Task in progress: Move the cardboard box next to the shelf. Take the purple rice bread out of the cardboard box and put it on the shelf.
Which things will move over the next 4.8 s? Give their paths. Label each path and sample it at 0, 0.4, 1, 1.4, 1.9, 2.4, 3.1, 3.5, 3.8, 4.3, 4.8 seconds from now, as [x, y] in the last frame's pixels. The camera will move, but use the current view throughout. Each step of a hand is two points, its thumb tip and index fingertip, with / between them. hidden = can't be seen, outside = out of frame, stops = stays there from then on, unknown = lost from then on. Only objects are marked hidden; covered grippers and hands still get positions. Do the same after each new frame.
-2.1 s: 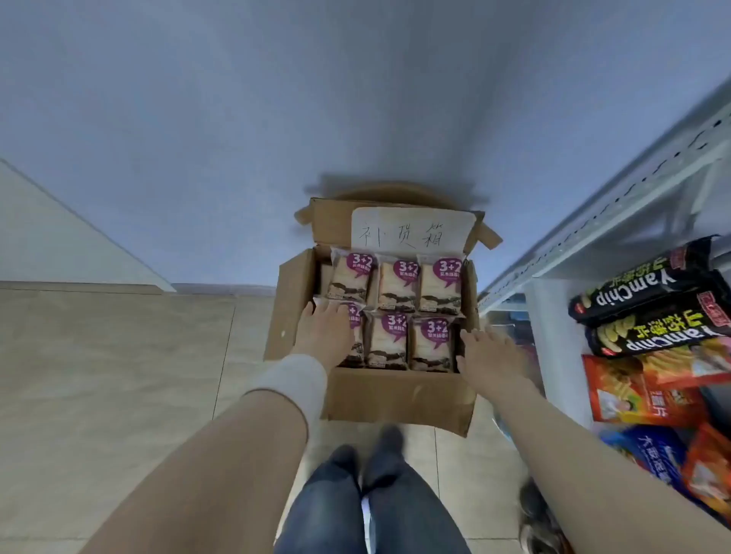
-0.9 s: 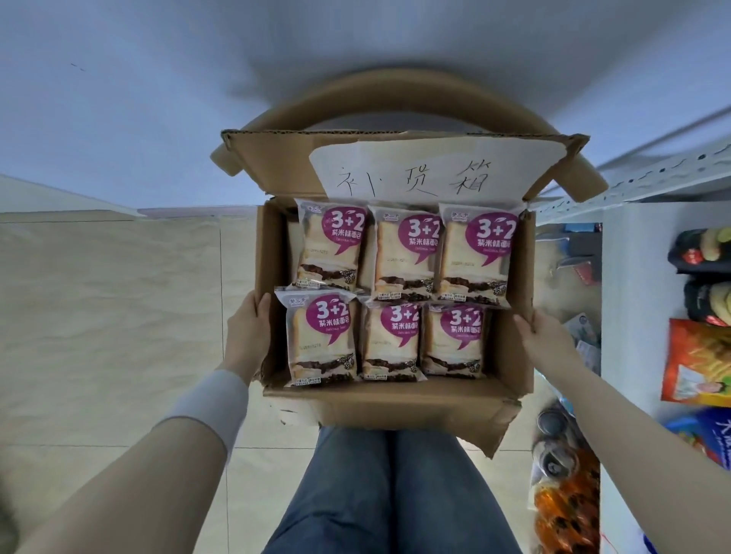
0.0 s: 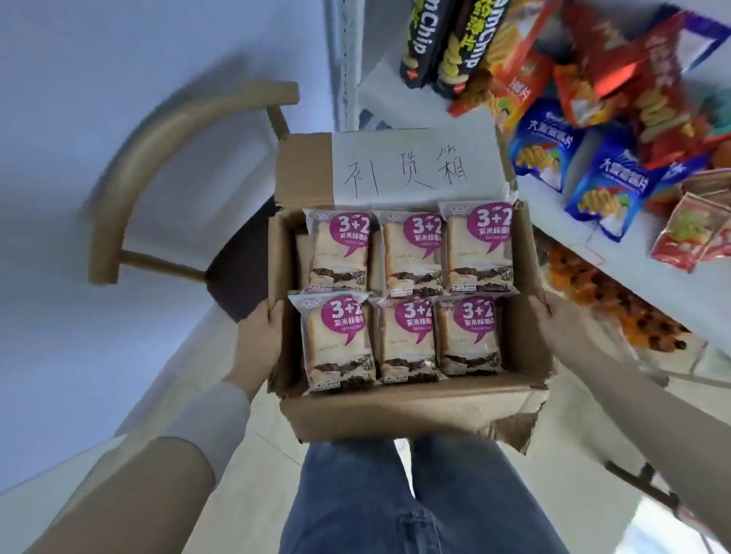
cardboard box with paper label: [405, 297] [541, 365] outside outside outside outside outside outside stops
purple rice bread pack: [339, 251] [529, 290] outside outside outside outside outside outside outside outside outside
purple rice bread pack: [480, 248] [673, 375] outside outside outside outside outside outside outside outside outside
purple rice bread pack: [337, 340] [473, 369] outside outside outside outside outside stops
purple rice bread pack: [412, 254] [591, 335] outside outside outside outside outside outside stops
purple rice bread pack: [408, 339] [537, 409] outside outside outside outside outside stops
purple rice bread pack: [468, 335] [604, 447] outside outside outside outside outside stops
left hand: [279, 298]/[283, 313] [442, 293]/[433, 296] outside outside outside outside outside outside outside outside outside
right hand: [531, 296]/[528, 313] [674, 450]/[680, 476] outside outside outside outside outside outside outside outside outside

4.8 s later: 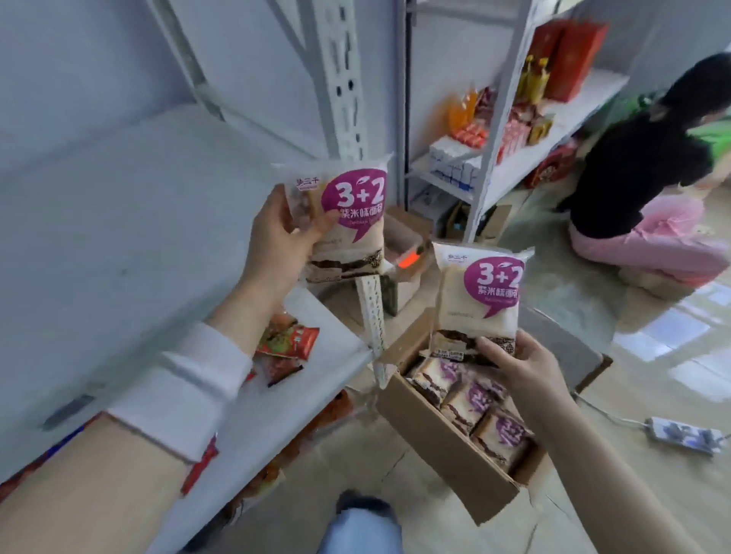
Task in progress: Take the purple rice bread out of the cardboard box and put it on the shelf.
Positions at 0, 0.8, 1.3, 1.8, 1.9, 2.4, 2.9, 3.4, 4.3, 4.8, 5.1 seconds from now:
purple rice bread pack: [340, 220] [20, 150] [55, 106] [59, 106] [61, 106] [44, 89] stops
purple rice bread pack: [479, 304] [149, 107] [128, 89] [126, 86] [126, 86] [118, 77] stops
purple rice bread pack: [434, 379] [434, 379] [434, 379] [434, 379] [434, 379] [434, 379] [434, 379] [434, 379] [439, 373] [433, 353] [425, 307]
left hand: [340, 206]/[320, 196] outside [49, 100]/[31, 99] [49, 94]/[29, 96] [52, 96]/[23, 97] [70, 136]/[47, 121] [115, 228]/[114, 199] [432, 366]/[423, 334] [443, 364]/[425, 343] [439, 346]/[423, 334] [422, 300]/[406, 288]
right hand: [475, 340]/[477, 327] [165, 137]/[168, 125] [141, 106]/[148, 98] [138, 103]/[149, 89] [137, 105]/[151, 89] [153, 129]/[158, 99] [224, 235]/[234, 203] [521, 382]/[527, 357] [493, 376]/[506, 387] [503, 384]/[508, 389] [500, 380]/[504, 376]

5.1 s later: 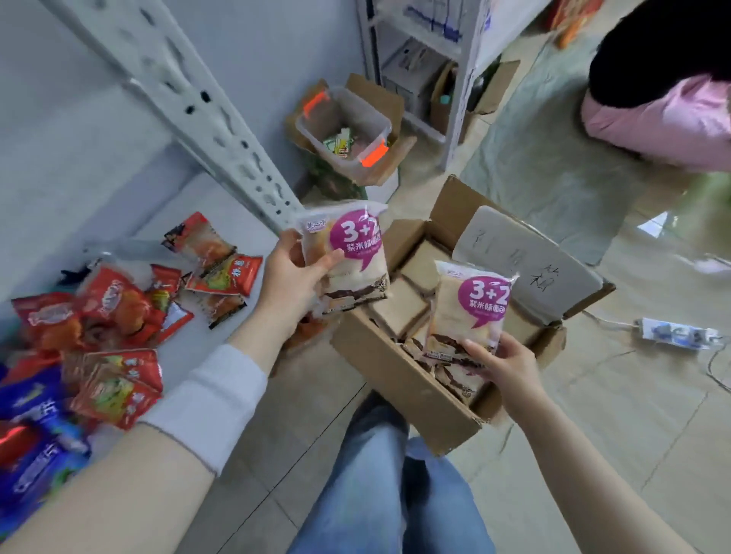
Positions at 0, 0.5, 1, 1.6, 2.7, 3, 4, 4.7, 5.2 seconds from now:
purple rice bread pack: [347, 258] hidden outside outside outside stops
purple rice bread pack: [468, 315] outside outside outside outside stops
purple rice bread pack: [434, 335] [434, 335] [434, 335] [434, 335] [434, 335] [434, 335] [434, 335] [435, 336] [370, 296]
right hand: [459, 342]/[467, 334] outside outside outside outside [8, 274]/[36, 171] [464, 387]/[494, 382] [451, 370]/[466, 384] [447, 377]/[469, 371]

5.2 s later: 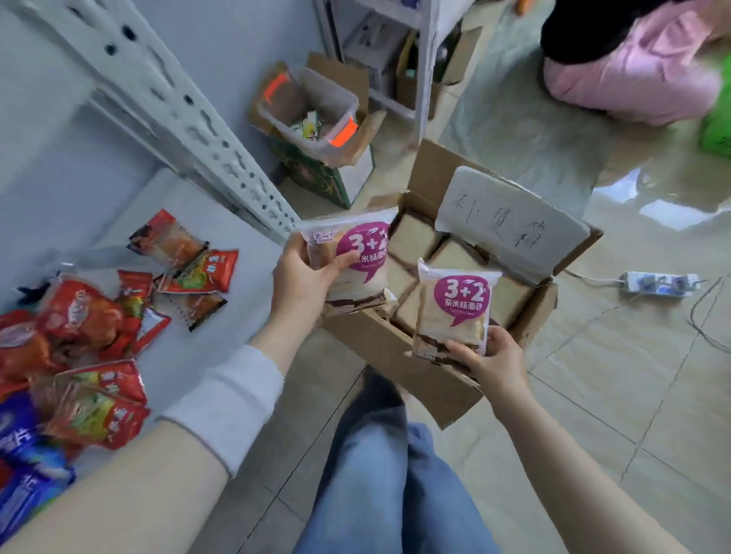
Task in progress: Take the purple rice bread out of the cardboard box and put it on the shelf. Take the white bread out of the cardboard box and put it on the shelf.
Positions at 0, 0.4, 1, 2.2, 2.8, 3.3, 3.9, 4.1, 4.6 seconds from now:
purple rice bread pack: [352, 263] outside outside outside stops
purple rice bread pack: [455, 314] [91, 233] outside outside stops
white bread in clear wrapper: [457, 257] [457, 257] [457, 257] [457, 257] [457, 257] [457, 257] [457, 257] [456, 269] [429, 275]
white bread in clear wrapper: [507, 297] [507, 297] [507, 297] [507, 297] [507, 297] [507, 297] [507, 297] [494, 292] [490, 322]
right hand: [443, 341]/[466, 333] [138, 318]/[130, 261] outside outside [197, 327]/[220, 241] [526, 411]/[541, 380] [487, 297]/[531, 298] [487, 300]/[534, 299] [488, 329]/[498, 331]

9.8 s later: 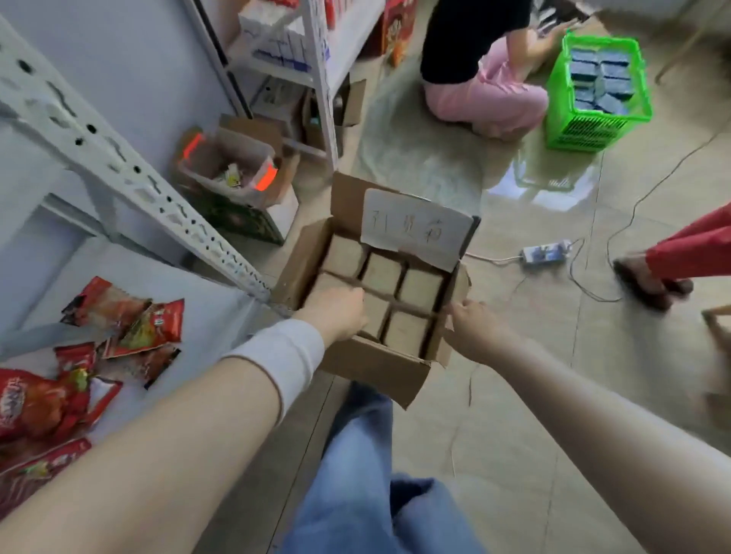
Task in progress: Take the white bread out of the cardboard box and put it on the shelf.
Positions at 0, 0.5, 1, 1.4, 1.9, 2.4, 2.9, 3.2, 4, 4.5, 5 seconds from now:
white bread in clear wrapper: [371, 314] [371, 314] [372, 311] [359, 304] [256, 280] hidden outside outside outside outside hidden
white bread in clear wrapper: [405, 332] [405, 332] [406, 328] [402, 321] [374, 308] outside outside outside outside outside hidden
left hand: [366, 315]/[356, 302] [379, 310]/[359, 295] [373, 304]/[352, 291] [361, 295]/[345, 296] [231, 276]/[223, 270] unknown
right hand: [440, 326]/[448, 312] [409, 334]/[430, 331] [401, 335]/[430, 332] [401, 326]/[417, 328] [371, 322]/[389, 308] outside outside outside outside outside [344, 250]/[368, 239]

